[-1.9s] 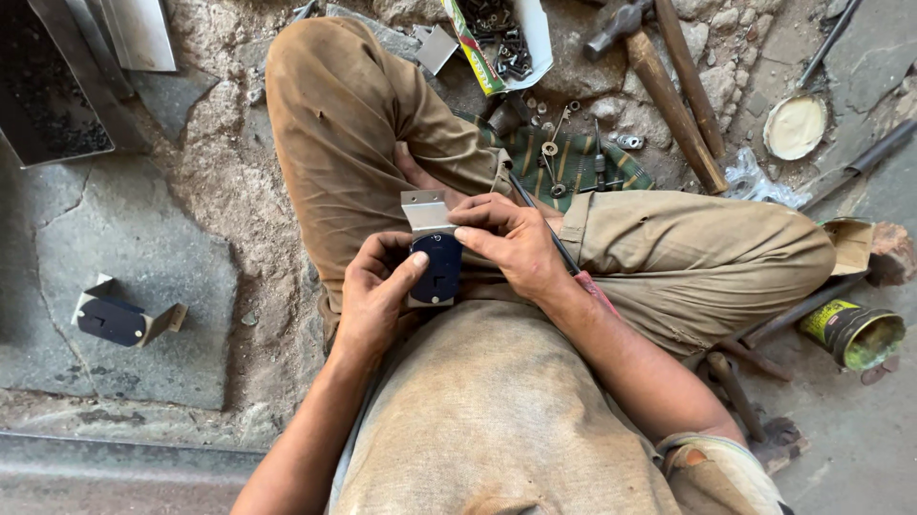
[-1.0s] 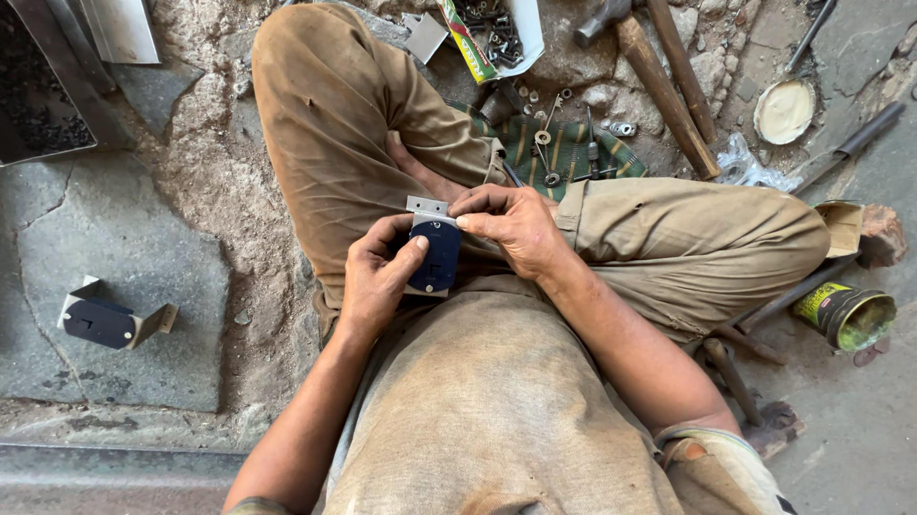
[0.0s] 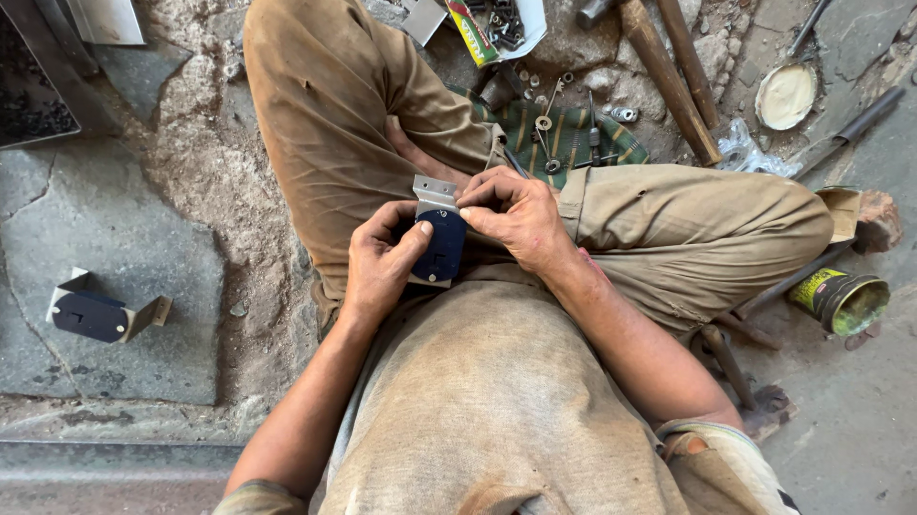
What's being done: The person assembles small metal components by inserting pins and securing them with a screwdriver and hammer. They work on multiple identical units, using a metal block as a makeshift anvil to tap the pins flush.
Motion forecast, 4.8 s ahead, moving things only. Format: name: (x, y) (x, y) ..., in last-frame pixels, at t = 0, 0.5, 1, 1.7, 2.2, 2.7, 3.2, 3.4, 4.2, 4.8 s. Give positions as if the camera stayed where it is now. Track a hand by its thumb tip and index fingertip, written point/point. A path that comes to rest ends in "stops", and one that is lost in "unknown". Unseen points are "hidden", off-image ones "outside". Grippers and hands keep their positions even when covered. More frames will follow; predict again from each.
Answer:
red-handled screwdriver: (517, 166) (517, 166) (517, 166) (517, 166) (517, 166) (517, 166) (517, 166) (517, 166) (553, 226) (544, 302)
left hand: (426, 225)/(429, 210) (425, 221)/(430, 213) (416, 218)/(423, 212) (420, 219)/(425, 209) (430, 220)/(432, 212) (423, 207)/(429, 203) (420, 204)/(431, 200) (423, 203)/(437, 198) (437, 226)/(426, 216) (434, 211)/(425, 210)
right hand: (467, 216)/(462, 205) (480, 206)/(479, 193) (473, 225)/(475, 200) (443, 227)/(445, 210) (445, 226)/(454, 211) (442, 221)/(450, 204) (442, 213)/(462, 216) (444, 206)/(468, 210) (553, 248)/(567, 218) (608, 361)/(586, 323)

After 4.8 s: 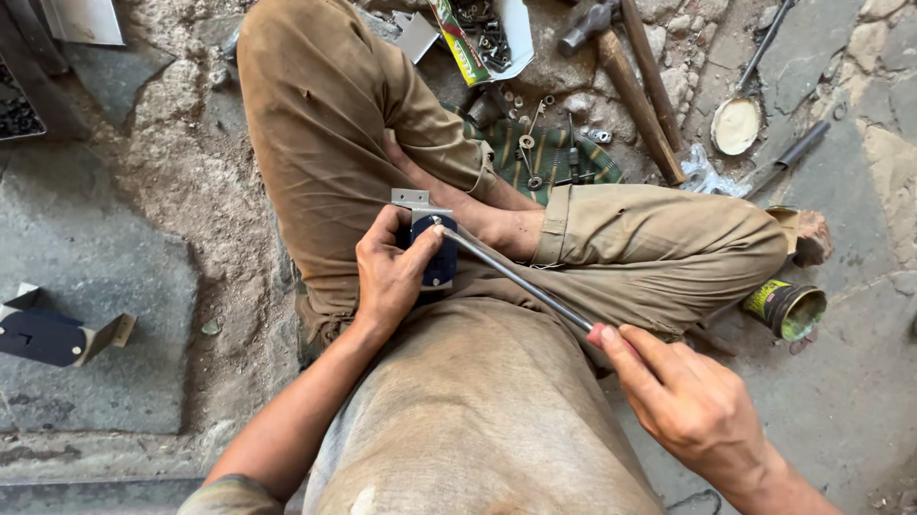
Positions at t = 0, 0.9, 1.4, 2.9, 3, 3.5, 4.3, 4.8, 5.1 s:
dark blue lock on metal bracket: (434, 245) (432, 244) (432, 243) (423, 236) stops
red-handled screwdriver: (562, 310) (548, 305) (545, 305) (548, 279) (550, 289) (545, 282) (572, 276) (578, 291) (550, 268)
right hand: (621, 362)/(602, 327) (610, 358)/(586, 327) (628, 380)/(577, 327) (658, 352)/(603, 290) (649, 350)/(602, 295) (637, 345)/(592, 293) (666, 333)/(667, 275) (653, 329)/(659, 301) (615, 323)/(617, 263)

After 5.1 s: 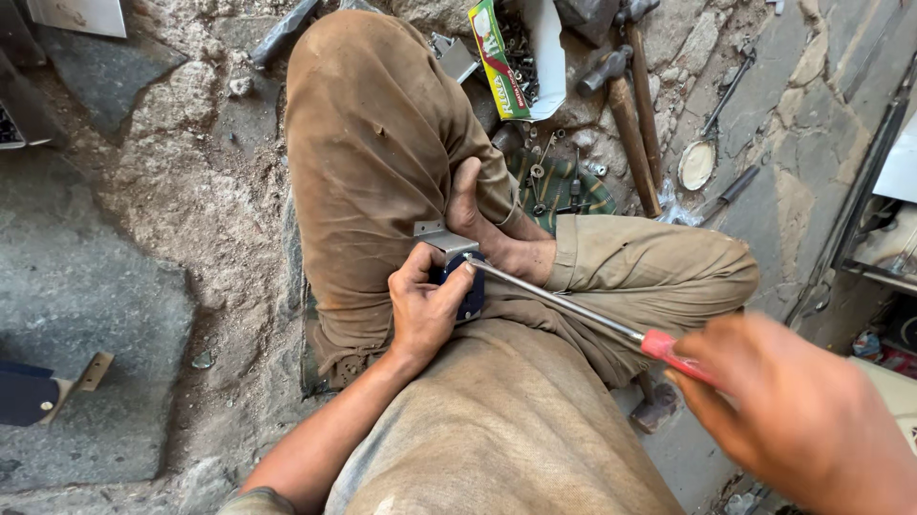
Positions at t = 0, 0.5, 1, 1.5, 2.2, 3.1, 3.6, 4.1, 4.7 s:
right hand: (676, 378)/(684, 328) (700, 397)/(666, 344) (680, 385)/(674, 339) (658, 393)/(661, 345) (664, 374)/(670, 327) (676, 364)/(678, 323) (695, 383)/(652, 344) (696, 390)/(670, 322) (701, 391)/(671, 344)

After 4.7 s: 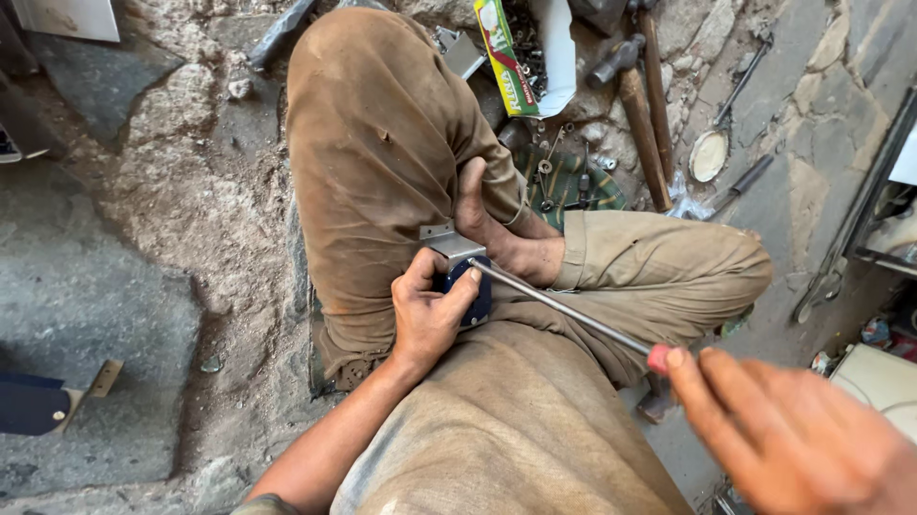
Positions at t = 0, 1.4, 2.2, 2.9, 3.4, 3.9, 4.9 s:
right hand: (709, 402)/(681, 355) (720, 418)/(671, 361) (707, 402)/(661, 353) (701, 409)/(679, 353) (679, 419)/(649, 354) (694, 399)/(662, 348) (678, 334)/(670, 328)

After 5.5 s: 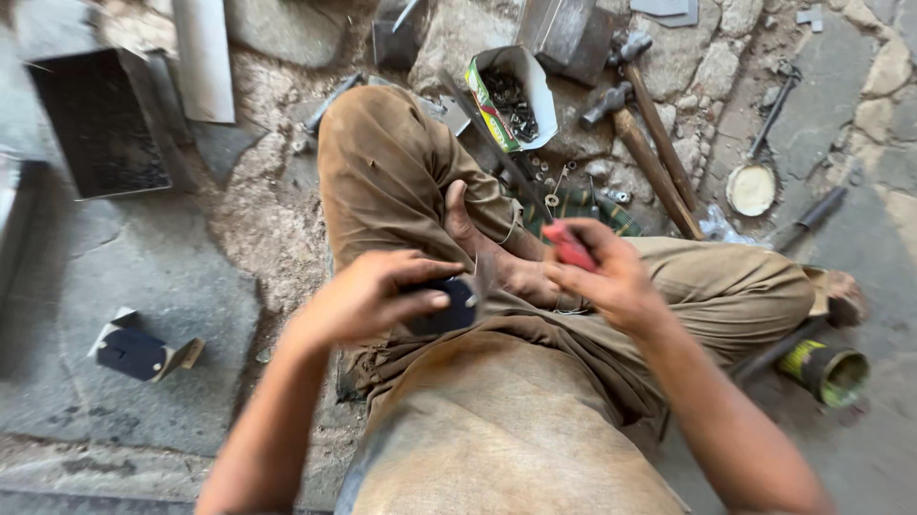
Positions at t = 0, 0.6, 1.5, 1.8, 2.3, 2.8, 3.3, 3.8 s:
dark blue lock on metal bracket: (444, 305) (429, 265) (462, 264) (446, 266) (445, 260) (441, 251) (439, 249) (438, 239)
red-handled screwdriver: (533, 200) (565, 178) (591, 268) (586, 270) (580, 280) (578, 276) (574, 272) (573, 284)
left hand: (439, 305)/(456, 269) (425, 268)/(382, 257) (468, 258)/(455, 242) (452, 257)/(438, 254) (457, 249)/(442, 250) (452, 243)/(442, 241) stops
right hand: (553, 273)/(549, 234) (568, 250)/(569, 224) (635, 312)/(631, 263) (644, 303)/(624, 262) (645, 313)/(599, 277) (654, 303)/(597, 268) (608, 301)/(592, 264) (639, 308)/(585, 267)

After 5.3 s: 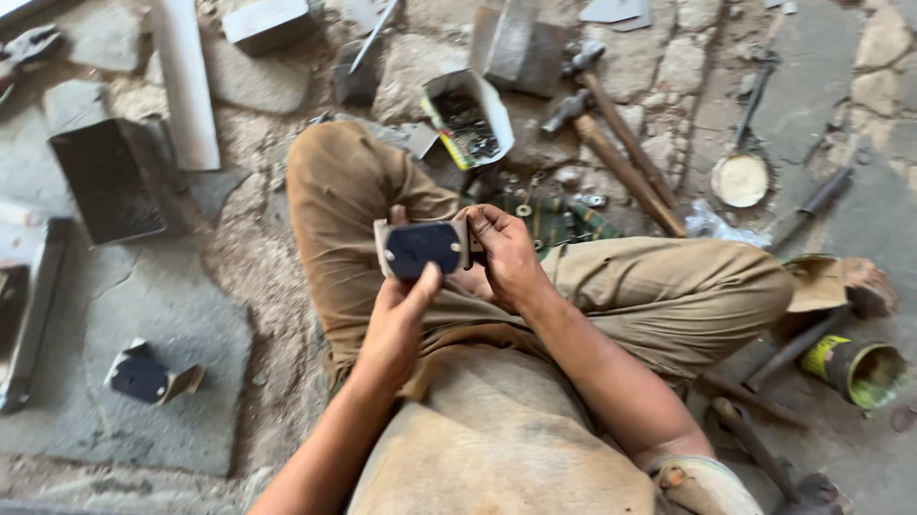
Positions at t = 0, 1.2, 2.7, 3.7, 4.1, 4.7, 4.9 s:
dark blue lock on metal bracket: (424, 249) (412, 238) (358, 239) (389, 252) (396, 260) (385, 256) (381, 252)
wooden-handled hammer: (620, 126) (601, 117) (499, 207) hidden hidden hidden hidden
left hand: (436, 266)/(440, 247) (427, 259)/(404, 203) (374, 263)/(336, 210) (394, 277)/(362, 219) (408, 280)/(376, 223) (396, 281)/(365, 222) (391, 278)/(357, 219)
right hand: (475, 213)/(456, 224) (605, 118)/(638, 94) (510, 235)/(494, 208) (426, 209)/(417, 222) (423, 208)/(413, 223) (412, 215)/(403, 234) (406, 211)/(401, 231)

